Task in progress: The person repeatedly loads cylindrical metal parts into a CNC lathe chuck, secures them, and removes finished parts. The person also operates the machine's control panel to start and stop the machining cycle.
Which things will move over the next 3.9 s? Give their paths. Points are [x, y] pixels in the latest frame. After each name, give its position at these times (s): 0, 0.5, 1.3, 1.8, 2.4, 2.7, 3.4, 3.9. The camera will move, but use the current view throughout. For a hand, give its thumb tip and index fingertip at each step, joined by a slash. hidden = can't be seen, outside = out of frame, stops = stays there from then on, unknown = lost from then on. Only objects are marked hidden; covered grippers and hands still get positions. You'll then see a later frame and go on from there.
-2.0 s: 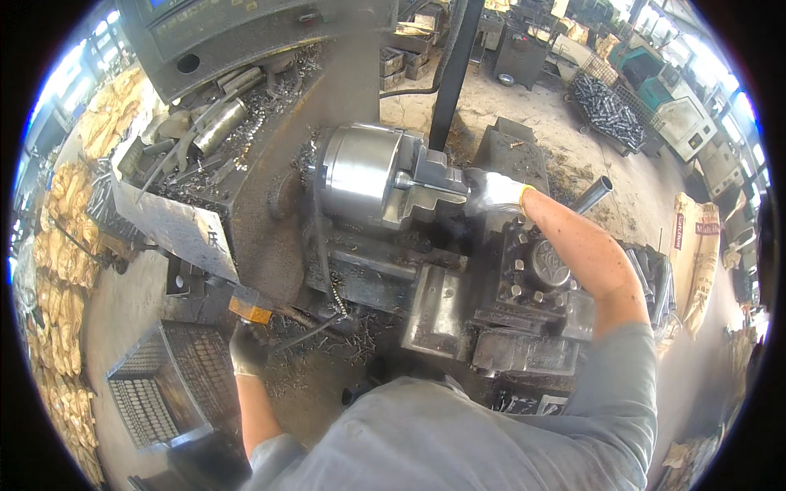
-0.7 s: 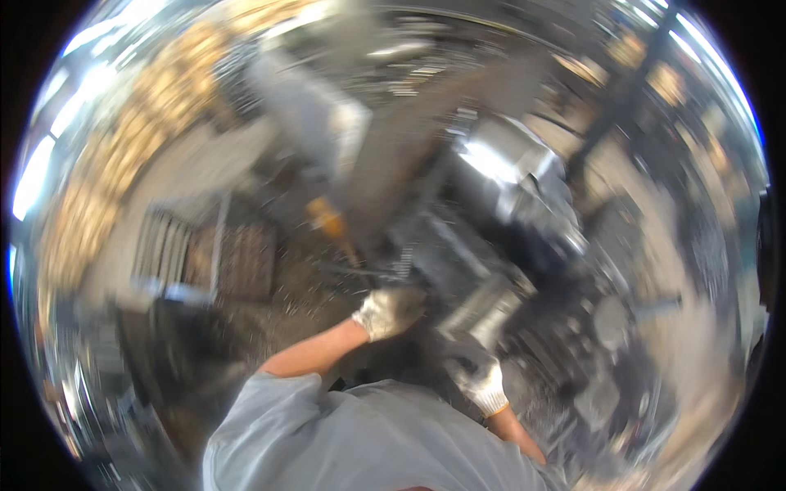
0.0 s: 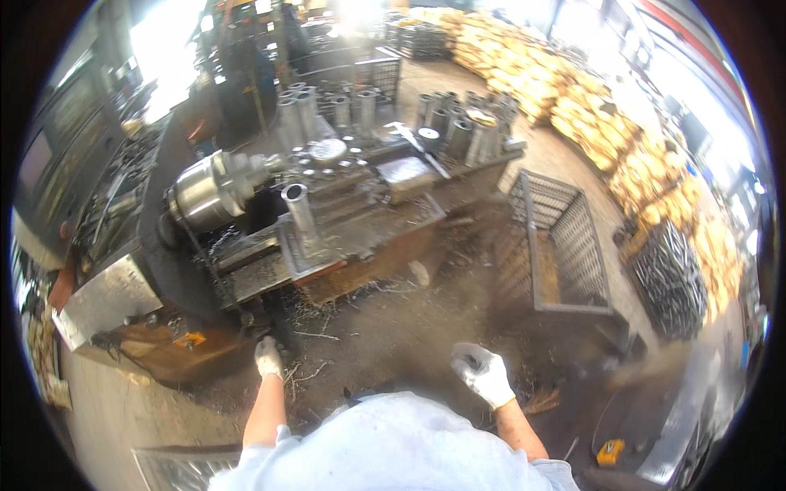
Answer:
machined steel tube: [273, 163] [273, 163] [273, 163] [273, 163] [269, 168] [268, 166] [283, 250] [317, 257]
split steel sleeve half: hidden hidden hidden hidden hidden hidden [291, 263] [285, 293]
left hand: [265, 338]/[274, 342] [194, 365]/[190, 368] [246, 304]/[232, 301] [269, 228]/[259, 232] [265, 312]/[266, 308] [274, 344]/[279, 344] [284, 245]/[287, 246] [265, 277]/[285, 269]
right hand: [457, 362]/[459, 348] [399, 252]/[390, 239] [297, 186]/[291, 186] [270, 90]/[271, 78] [287, 185]/[289, 175] [287, 184]/[293, 177] [292, 258]/[298, 269] [328, 281]/[323, 267]

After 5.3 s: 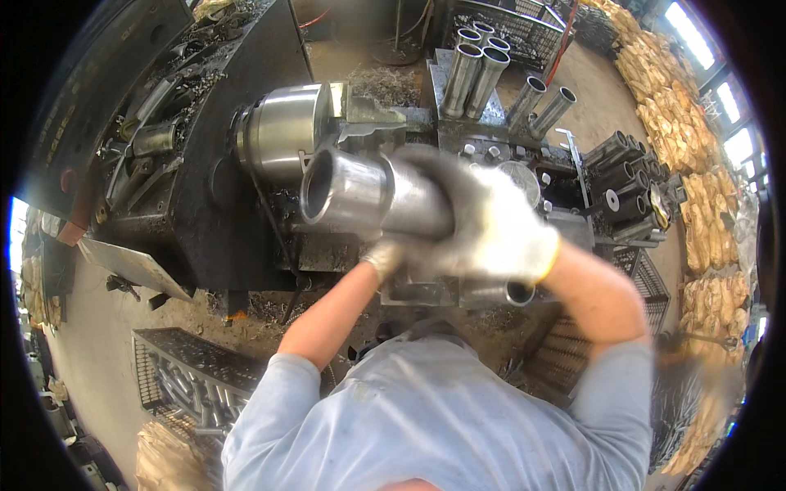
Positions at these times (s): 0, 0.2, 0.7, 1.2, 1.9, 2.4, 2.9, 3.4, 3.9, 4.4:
machined steel tube: [497, 293] [497, 293] [497, 293] [497, 293] [497, 293] [497, 293] [437, 354] outside outside outside
machined steel tube: [375, 196] [434, 120] [409, 140] [412, 137] [417, 135] [417, 135] [417, 135] hidden hidden hidden
split steel sleeve half: [415, 218] [445, 128] hidden hidden hidden hidden hidden hidden hidden hidden
split steel sleeve half: [418, 190] [442, 110] hidden hidden hidden hidden hidden hidden hidden hidden
left hand: [417, 212]/[415, 192] [396, 197]/[387, 176] [278, 324]/[282, 324] [219, 328]/[232, 334] [113, 143]/[92, 123] [360, 348]/[352, 336] [374, 427]/[361, 420] outside outside/[540, 490] outside
right hand: [427, 241]/[416, 165] [478, 130]/[454, 92] [426, 162]/[425, 137] [413, 158]/[416, 139] [569, 273]/[573, 252] [534, 300]/[538, 273] [430, 347]/[425, 328] outside outside outside

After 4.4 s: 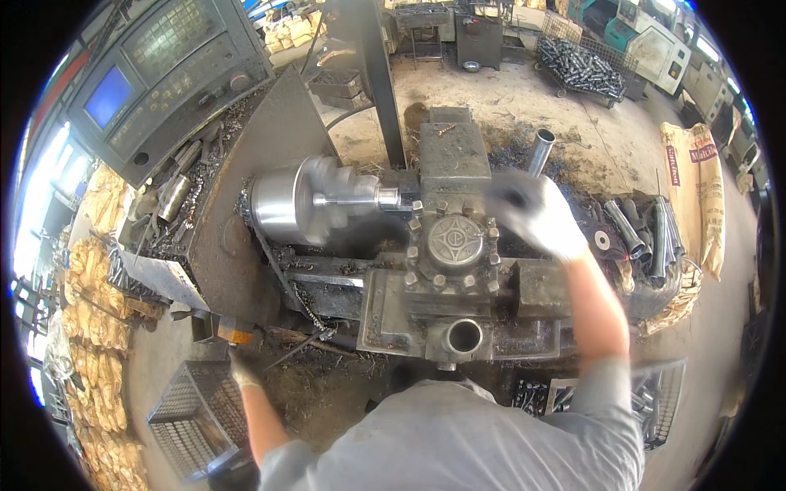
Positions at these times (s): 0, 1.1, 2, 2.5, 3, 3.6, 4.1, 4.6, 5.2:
machined steel tube: [383, 198] [382, 201] [356, 333] [497, 423] hidden hidden hidden hidden hidden
machined steel tube: [458, 341] [458, 341] [458, 341] [458, 341] [455, 334] [327, 318] [377, 171] [390, 196] [381, 191]
split steel sleeve half: hidden hidden [371, 318] [347, 327] [373, 356] [333, 317] [405, 183] hidden hidden
split steel sleeve half: hidden hidden [389, 311] [388, 311] [388, 311] [371, 305] [407, 163] hidden hidden
left hand: [236, 347]/[245, 345] [289, 188]/[278, 164] [373, 307]/[389, 304] [335, 300]/[353, 305] [361, 327]/[388, 340] [317, 290]/[348, 289] [337, 219]/[314, 184] [309, 216]/[297, 186] [238, 344]/[245, 349]
right hand: [489, 212]/[488, 195] [406, 226]/[404, 210] [383, 341]/[384, 337] [494, 452]/[506, 444] [446, 336]/[472, 318] [364, 325]/[384, 310] [423, 199]/[416, 153] [408, 212]/[405, 189] [401, 210]/[393, 177]

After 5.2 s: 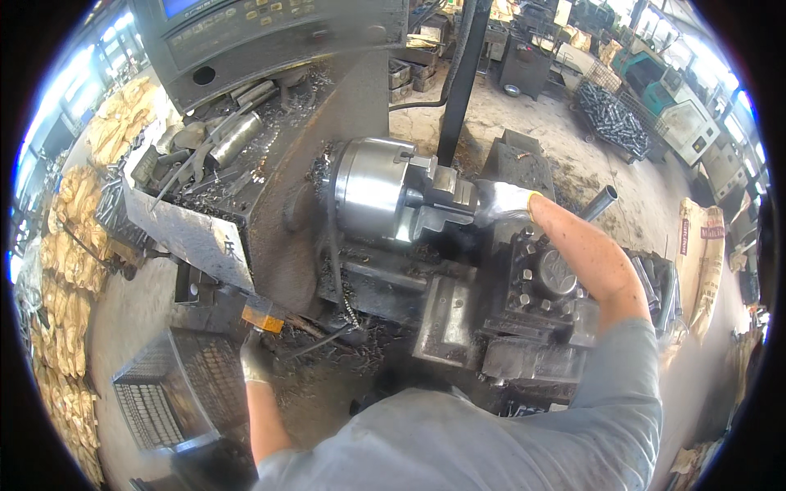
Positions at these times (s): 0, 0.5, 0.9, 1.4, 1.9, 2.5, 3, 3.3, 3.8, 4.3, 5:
machined steel tube: [467, 200] [481, 213] [481, 213] hidden hidden hidden hidden hidden hidden hidden hidden
empty wire mesh crate: [178, 390] [178, 390] [178, 390] [178, 390] [178, 390] [178, 390] [170, 406] [174, 433] hidden hidden hidden
left hand: [252, 325]/[260, 333] [298, 178]/[292, 142] [370, 82]/[362, 33] outside outside [213, 489]/[212, 488] [221, 490]/[227, 490] outside unknown
right hand: [481, 224]/[472, 187] [505, 346]/[497, 321] [468, 372]/[461, 352] [310, 436]/[304, 427] outside [183, 443]/[176, 427] [218, 427]/[216, 420] [191, 419]/[178, 409] unknown

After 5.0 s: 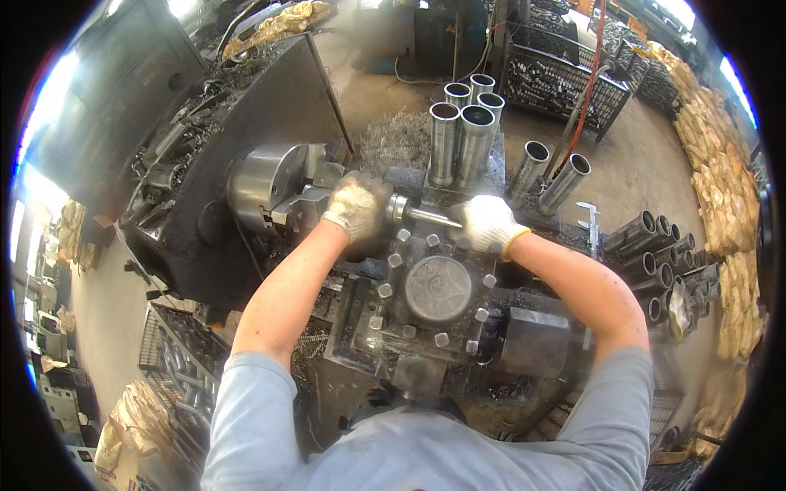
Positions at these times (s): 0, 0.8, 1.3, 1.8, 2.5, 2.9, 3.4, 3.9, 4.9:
machined steel tube: [388, 207] [388, 207] [388, 207] [388, 207] [388, 207] [388, 207] [388, 207] [388, 207] [320, 286]
steel plug gauge: [430, 216] [488, 193] [438, 161] [426, 215] [428, 213] [584, 256] [603, 305] stops
left hand: [380, 213]/[380, 197] [387, 217]/[392, 186] [443, 183]/[422, 165] [382, 216]/[381, 200] [381, 212]/[383, 197] [377, 206]/[382, 193] [291, 224]/[287, 169] [293, 210]/[284, 157] [317, 321]/[297, 228]
right hand: [451, 234]/[456, 224] [493, 216]/[498, 215] [467, 169]/[466, 157] [452, 235]/[456, 226] [453, 229]/[457, 218] [570, 272]/[582, 268] [588, 327]/[597, 329] [411, 201]/[408, 191] [375, 324]/[389, 280]

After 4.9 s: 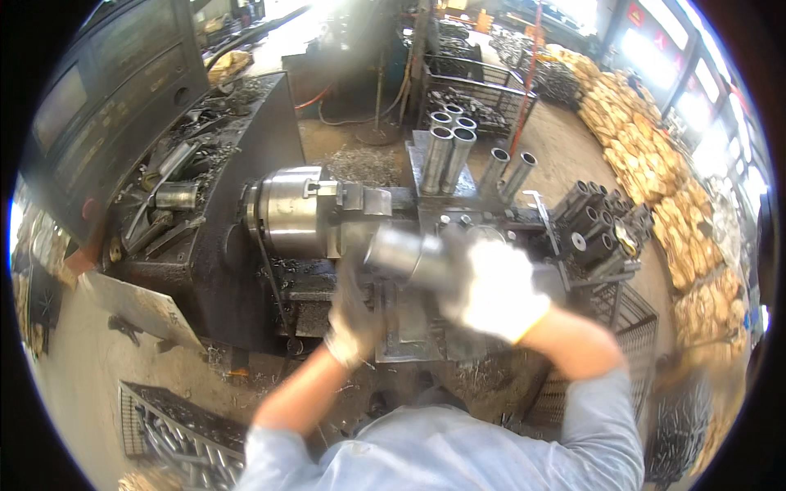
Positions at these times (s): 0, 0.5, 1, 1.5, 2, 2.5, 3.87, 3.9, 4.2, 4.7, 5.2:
machined steel tube: [415, 259] [422, 357] [489, 331] stops
machined steel tube: [493, 171] [493, 171] [493, 171] [496, 173] [348, 319] [366, 318] [389, 206] [392, 207] [401, 210] stops
split steel sleeve half: [430, 275] [387, 366] [359, 368] [357, 365] [337, 322] [358, 323] hidden hidden hidden hidden hidden
split steel sleeve half: [435, 255] [422, 300] [410, 336] [410, 336] [403, 334] [376, 308] hidden hidden hidden hidden hidden
left hand: [419, 289]/[356, 229] [376, 341]/[394, 339] [333, 339]/[369, 341] [352, 367]/[339, 332] [361, 302]/[351, 285] [321, 303]/[365, 289] [216, 384]/[231, 393] [217, 383]/[232, 393] [203, 377]/[190, 379] [131, 196]/[115, 161] [328, 415]/[322, 410]
right hand: [446, 289]/[451, 249] [427, 396]/[421, 369] [505, 339]/[504, 331] [495, 166]/[501, 157] [391, 331]/[395, 295] [358, 346]/[375, 320] [401, 222]/[386, 195] [399, 222]/[384, 189] [499, 212]/[498, 185] [559, 308]/[565, 286] [471, 339]/[475, 319]

